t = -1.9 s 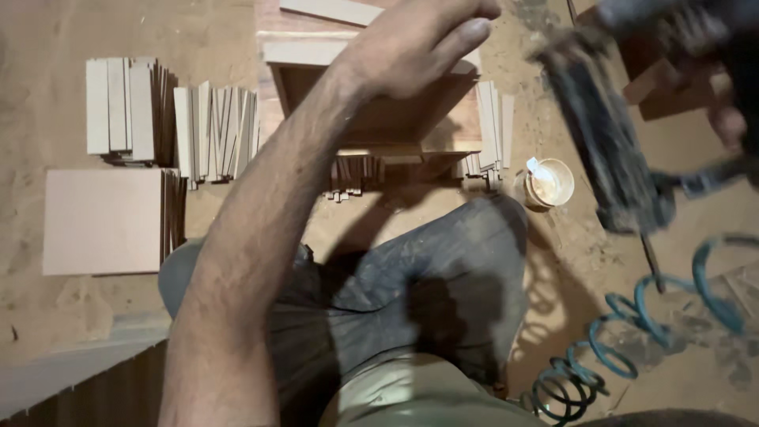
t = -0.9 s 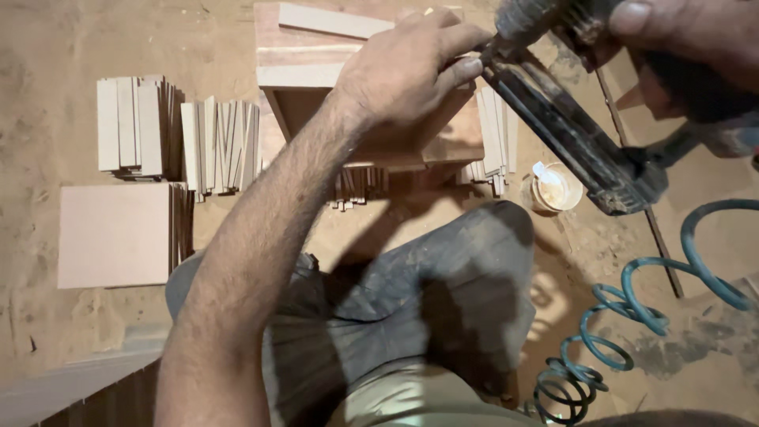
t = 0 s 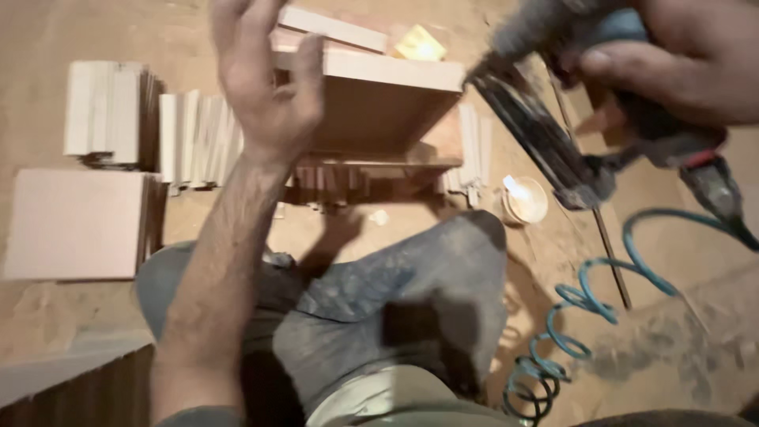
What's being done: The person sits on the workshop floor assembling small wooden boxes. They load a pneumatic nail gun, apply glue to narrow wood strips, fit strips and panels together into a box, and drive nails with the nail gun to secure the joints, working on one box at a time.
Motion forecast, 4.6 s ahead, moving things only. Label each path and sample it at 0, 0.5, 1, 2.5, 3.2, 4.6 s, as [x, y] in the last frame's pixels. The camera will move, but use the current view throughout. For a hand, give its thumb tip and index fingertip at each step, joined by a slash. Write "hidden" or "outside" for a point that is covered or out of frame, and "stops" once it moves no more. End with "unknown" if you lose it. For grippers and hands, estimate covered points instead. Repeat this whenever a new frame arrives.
pneumatic nail gun with coiled hose: [587, 77] [645, 35] [646, 38] outside [479, 4] outside
shallow square wooden box: [362, 107] [376, 91] [371, 92] [368, 93] [367, 93] [360, 97]
left hand: [333, 39]/outside [329, 70]/[316, 43] [332, 68]/[318, 48] [345, 56]/[326, 35] [346, 37]/[322, 47] [357, 49]/[314, 37]
right hand: [598, 62]/[591, 62] [710, 30]/[681, 55] [731, 34]/[703, 60] outside outside outside

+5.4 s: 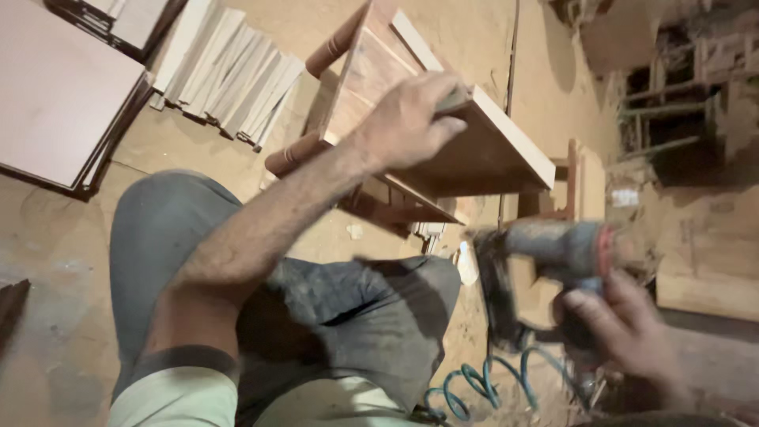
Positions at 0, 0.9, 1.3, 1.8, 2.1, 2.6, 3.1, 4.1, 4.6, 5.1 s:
pneumatic nail gun with coiled hose: [551, 273] [480, 347] [480, 347] [480, 347] [480, 347] [480, 347] [480, 347] [402, 335] hidden hidden
shallow square wooden box: [474, 152] [391, 123] [410, 145] [399, 134] [458, 171] [454, 170] [457, 169] [428, 151] [421, 137] [424, 151]
left hand: [462, 126]/[456, 100] [313, 132]/[322, 120] [327, 99]/[335, 86] [406, 52]/[393, 27] [486, 197]/[511, 163] [474, 186]/[494, 159] [473, 185]/[493, 157] [481, 193]/[489, 162] [495, 179]/[508, 152] [504, 186]/[516, 155]
right hand: [572, 298]/[565, 266] [437, 234]/[457, 203] [461, 169]/[454, 144] [449, 170]/[436, 151] [439, 195]/[484, 165] [435, 190]/[480, 167] [438, 186]/[486, 167] [405, 321]/[412, 311] unknown

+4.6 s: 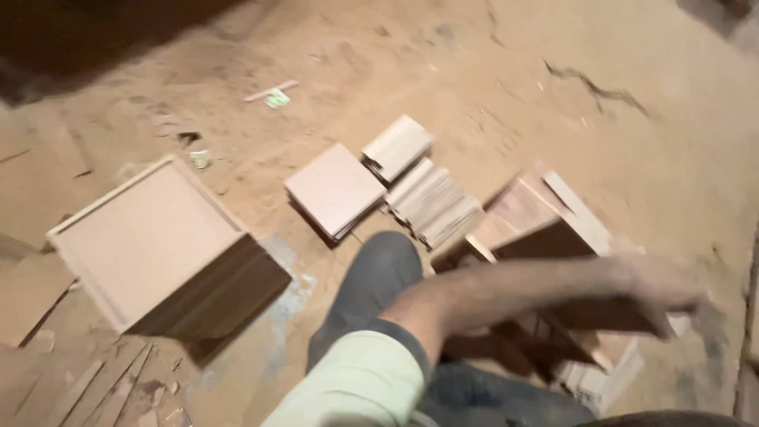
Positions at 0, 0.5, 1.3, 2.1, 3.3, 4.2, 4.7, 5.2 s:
pneumatic nail gun with coiled hose: hidden hidden outside outside hidden outside outside [676, 234]
shallow square wooden box: [575, 279] [573, 290] [575, 284] [573, 288] [591, 286] [594, 292] [597, 295] [584, 285]
left hand: [667, 345]/[692, 320] [672, 350]/[698, 322] [683, 331]/[693, 326] [673, 347]/[678, 337] [574, 239]/[573, 213] [549, 245]/[553, 233] [597, 255]/[572, 231] [601, 256]/[567, 215]

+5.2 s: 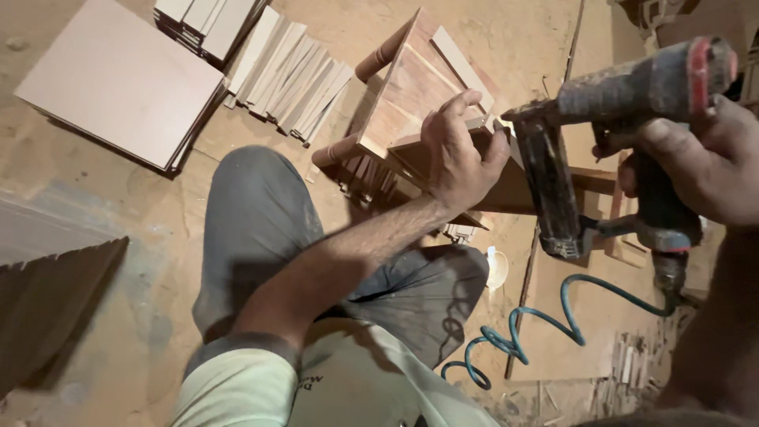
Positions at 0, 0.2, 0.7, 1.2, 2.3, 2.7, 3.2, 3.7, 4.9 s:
pneumatic nail gun with coiled hose: [617, 136] [606, 132] [612, 132] [612, 135] [445, 403] [420, 364] hidden hidden hidden
shallow square wooden box: [486, 172] [487, 172] [488, 170] [485, 169] [379, 188] [374, 203] [369, 216] [323, 227] outside
left hand: [500, 135]/[471, 92] [500, 138]/[471, 91] [507, 137]/[473, 89] [508, 133]/[472, 87] [318, 185]/[321, 161] [309, 190]/[321, 177] [300, 169]/[308, 162] [338, 212]/[346, 192] outside
right hand: [650, 125]/[620, 116] [640, 126]/[610, 120] [640, 132]/[611, 129] [630, 144]/[611, 140] [448, 397]/[448, 392] [422, 350]/[419, 337] [437, 238]/[446, 218] [383, 230]/[383, 200] [401, 216]/[412, 205]

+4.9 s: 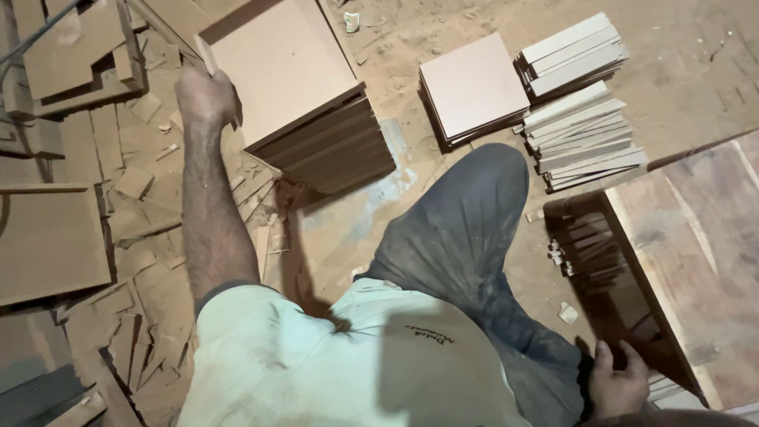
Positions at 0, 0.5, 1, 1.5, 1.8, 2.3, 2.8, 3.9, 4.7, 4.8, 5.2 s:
shallow square wooden box: [279, 65] [289, 74] [290, 77] [318, 90] stops
pale wood strips: outside outside outside outside outside outside outside [649, 265] [595, 267] [602, 274] [559, 336]
left hand: [217, 73]/[224, 89] [224, 75]/[235, 94] [229, 76]/[230, 90] [484, 106]/[482, 91] [550, 92]/[540, 78] unknown
right hand: [600, 342]/[622, 345] [602, 338]/[625, 341] [601, 338]/[622, 341] [645, 424]/[650, 420] [631, 423]/[638, 426] [633, 386]/[636, 392] [624, 252]/[646, 260] [580, 356]/[603, 352] [545, 321]/[560, 313] [559, 334]/[567, 323] [589, 333]/[598, 313]

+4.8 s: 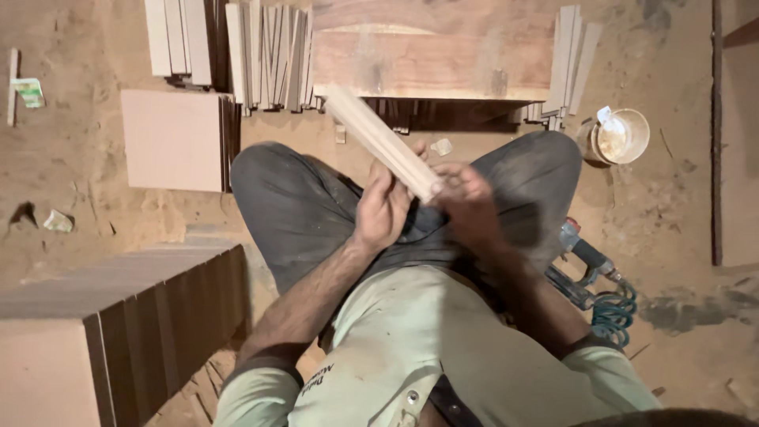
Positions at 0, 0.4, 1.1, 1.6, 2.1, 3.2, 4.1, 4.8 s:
pale wood strips: [384, 142] [414, 222] [389, 184] [396, 184] [399, 186] [395, 212] [400, 209] [416, 176]
small glue spreader: [608, 120] [608, 120] [608, 120] [608, 120] [608, 120] [618, 140] [604, 154] [481, 172]
left hand: [378, 169]/[397, 146] [396, 195]/[437, 207] [376, 188]/[417, 170] [393, 194]/[431, 181] [390, 199]/[429, 185] [373, 203]/[381, 196] [386, 202]/[394, 191] [417, 190]/[414, 159]
right hand: [438, 186]/[434, 171] [439, 171]/[428, 151] [416, 230]/[418, 207] [423, 227]/[421, 210] [417, 235]/[420, 212] [623, 151]/[624, 149] [612, 161]/[607, 158] [501, 197]/[500, 182]

